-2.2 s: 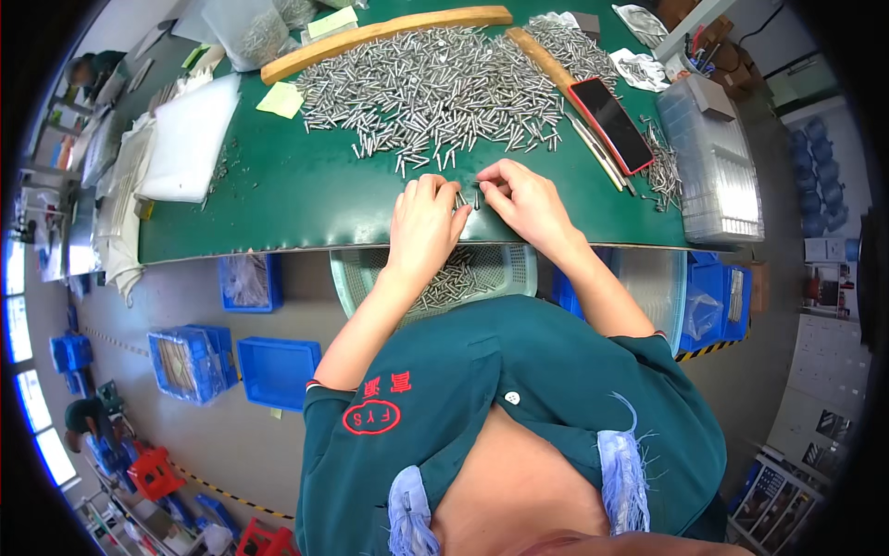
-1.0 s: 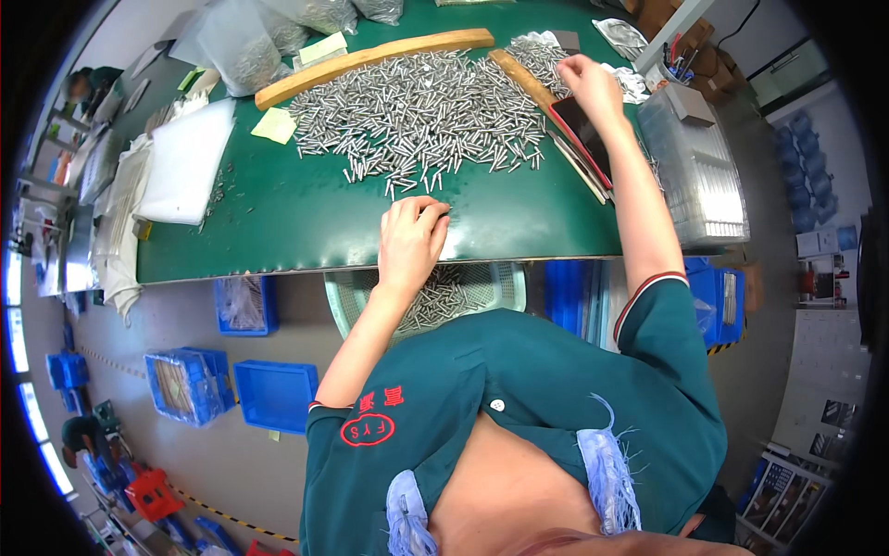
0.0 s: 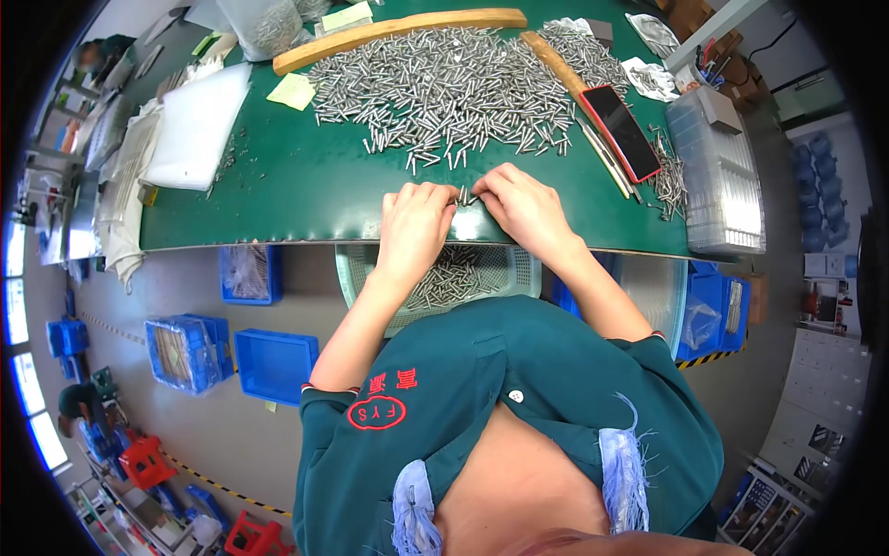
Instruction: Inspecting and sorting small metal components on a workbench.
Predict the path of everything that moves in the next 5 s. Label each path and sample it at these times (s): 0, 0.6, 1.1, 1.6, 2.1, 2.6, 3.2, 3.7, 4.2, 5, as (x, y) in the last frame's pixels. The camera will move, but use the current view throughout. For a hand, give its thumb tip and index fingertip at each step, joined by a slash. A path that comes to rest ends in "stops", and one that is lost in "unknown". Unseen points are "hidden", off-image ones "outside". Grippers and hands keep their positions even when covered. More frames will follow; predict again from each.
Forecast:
bunch of small metal pins: (464, 196) (478, 198) (471, 201) (461, 211) (462, 214) (462, 217) (469, 212) (466, 219) (467, 221) (470, 224)
left hand: (449, 209)/(451, 196) (450, 171)/(447, 161) (459, 215)/(460, 196) (449, 228)/(446, 209) (444, 227)/(438, 216) (426, 244)/(432, 236) (434, 188)/(428, 186) (445, 241)/(450, 236) (466, 246)/(483, 249) (473, 227)/(485, 236)
right hand: (484, 198)/(482, 188) (472, 209)/(474, 191) (477, 213)/(475, 189) (473, 225)/(468, 194) (467, 232)/(465, 201) (463, 225)/(463, 210) (472, 229)/(470, 198) (461, 225)/(464, 207) (478, 265)/(468, 245) (490, 233)/(472, 198)

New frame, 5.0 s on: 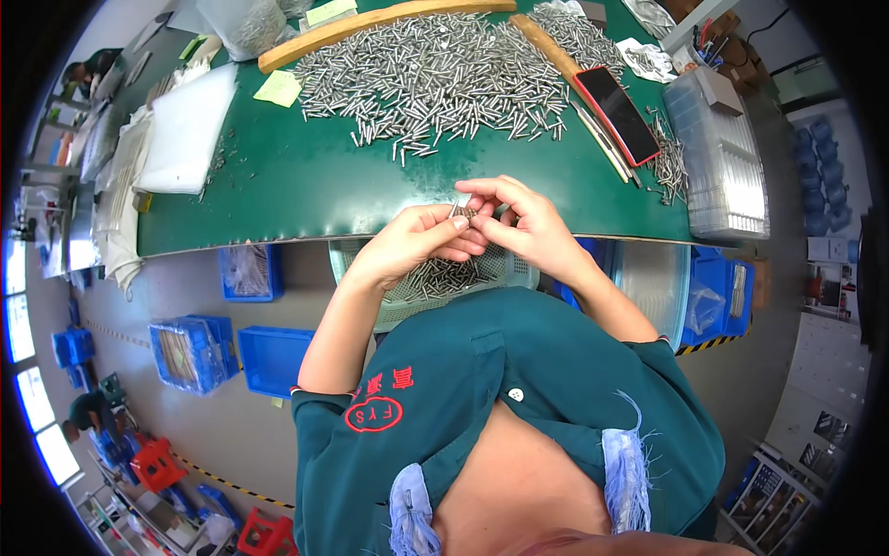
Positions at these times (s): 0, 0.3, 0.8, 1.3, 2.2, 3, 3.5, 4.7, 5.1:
bunch of small metal pins: (463, 214) (464, 207) (462, 212) (461, 210) (459, 202) (467, 160) (471, 194) hidden hidden
bunch of small metal pins: hidden hidden hidden hidden hidden hidden hidden (430, 178) (443, 192)
left hand: (465, 217)/(479, 225) (463, 205)/(480, 217) (463, 219)/(475, 205) (460, 216)/(471, 197) (459, 208)/(454, 177) (460, 179)/(457, 140) (410, 193)/(411, 157) (422, 189)/(419, 174) (432, 198)/(428, 189)
right hand: (483, 223)/(463, 187) (484, 219)/(465, 181) (479, 222)/(460, 182) (477, 222)/(461, 179) (467, 206)/(455, 187) (477, 149)/(462, 148) (479, 177)/(464, 184) (446, 190)/(446, 181) (462, 195)/(460, 185)

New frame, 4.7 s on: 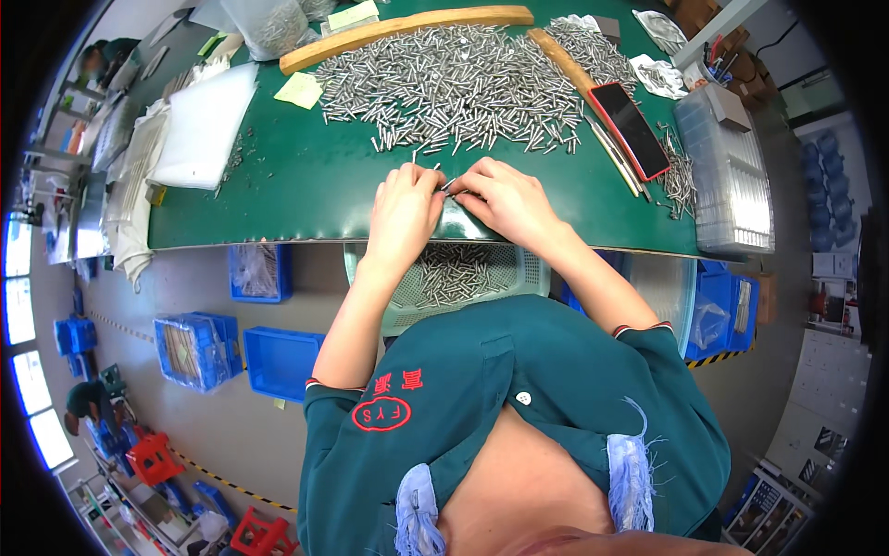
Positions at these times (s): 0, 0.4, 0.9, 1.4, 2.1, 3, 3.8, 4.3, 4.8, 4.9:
bunch of small metal pins: (447, 186) (460, 201) (467, 206) (465, 201) (467, 199) (466, 211) (467, 210) (469, 220) (473, 241) (475, 241)
left hand: (439, 196)/(437, 182) (449, 207)/(445, 197) (407, 178)/(407, 170) (427, 177)/(417, 171) (448, 206)/(446, 191) (452, 219)/(448, 207) (456, 218)/(452, 207) (449, 249)/(465, 250) (475, 242)/(492, 252) (476, 243)/(492, 253)
right hand: (463, 199)/(463, 190) (478, 205)/(477, 195) (469, 217)/(466, 205) (462, 211)/(463, 199) (474, 211)/(475, 191) (474, 223)/(472, 203) (471, 224)/(468, 203) (466, 229)/(468, 214) (487, 253)/(473, 231) (487, 253)/(471, 228)

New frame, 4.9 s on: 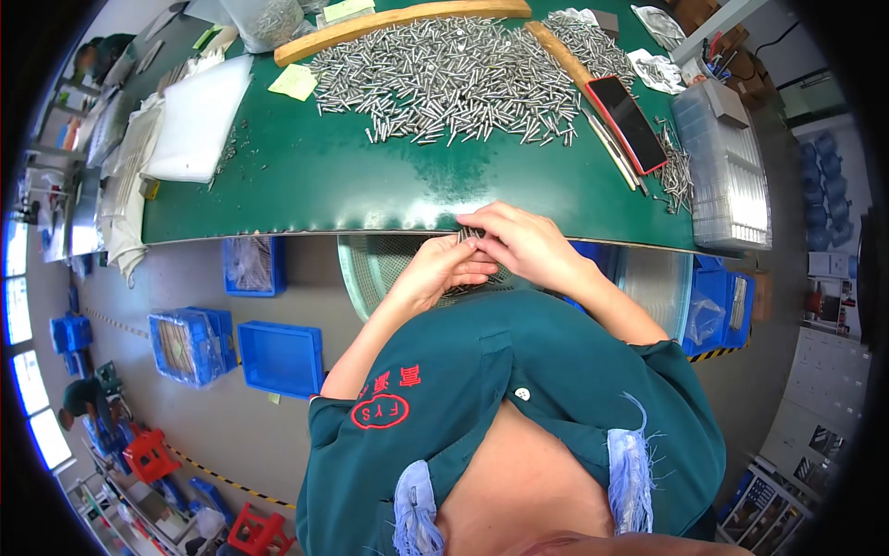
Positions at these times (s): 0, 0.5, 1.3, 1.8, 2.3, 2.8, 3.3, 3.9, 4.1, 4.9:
bunch of small metal pins: (469, 234) (462, 231) (484, 212) (446, 246) hidden hidden hidden hidden hidden hidden
bunch of small metal pins: hidden hidden hidden hidden (447, 137) (439, 159) (434, 166) (451, 203) (451, 202) hidden
left hand: (471, 236)/(487, 246) (468, 234)/(476, 242) (465, 236)/(473, 234) (398, 184)/(399, 180) (437, 143)/(432, 124) (428, 169)/(429, 155) (425, 172)/(414, 160) (444, 214)/(437, 198) (442, 214)/(434, 198) (472, 237)/(489, 243)
right hand: (482, 246)/(466, 220) (480, 238)/(466, 201) (485, 196)/(472, 199) (454, 245)/(447, 240) (467, 159)/(461, 143) (461, 157)/(462, 150) (446, 158)/(451, 152) (461, 210)/(459, 193) (455, 217)/(452, 193) (480, 254)/(475, 234)

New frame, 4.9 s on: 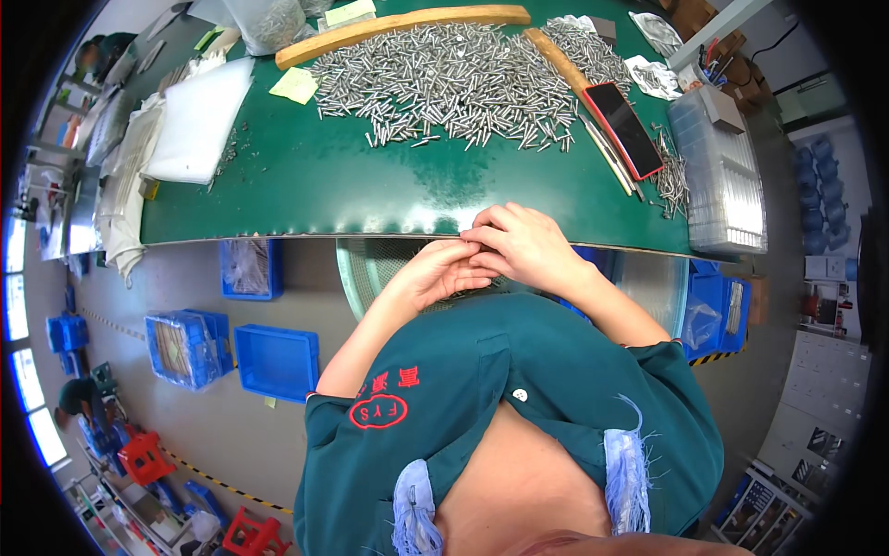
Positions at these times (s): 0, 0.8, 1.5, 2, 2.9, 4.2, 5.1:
bunch of small metal pins: hidden hidden hidden hidden hidden (443, 173) (429, 201)
left hand: (469, 241)/(487, 247) (473, 242)/(477, 248) (474, 242)/(480, 254) (473, 240)/(477, 251) (468, 251)/(475, 247) (430, 187)/(432, 168) (422, 208)/(411, 196)
right hand: (478, 258)/(473, 238) (489, 241)/(473, 213) (484, 242)/(467, 221) (469, 244)/(459, 222) (480, 212)/(464, 218) (461, 180)/(464, 172) (443, 212)/(446, 200)

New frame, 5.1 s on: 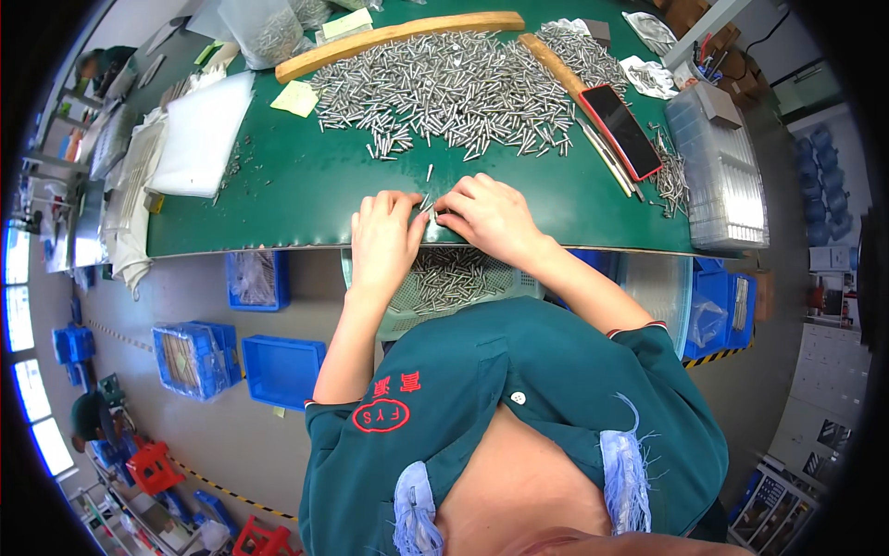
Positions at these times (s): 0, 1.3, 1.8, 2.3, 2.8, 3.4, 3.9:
bunch of small metal pins: (431, 210) (444, 202) (457, 217) (471, 243) (465, 250) (466, 251) (483, 231)
left hand: (423, 217)/(413, 205) (425, 213)/(425, 203) (438, 248)/(455, 252) (475, 244)/(489, 255) (473, 252)/(481, 261) (473, 253)/(488, 265) (444, 245)/(458, 259)
right hand: (444, 220)/(447, 209) (448, 215)/(445, 190) (456, 227)/(454, 212) (479, 268)/(467, 232) (480, 259)/(466, 214) (478, 259)/(463, 222) (484, 217)/(470, 224)

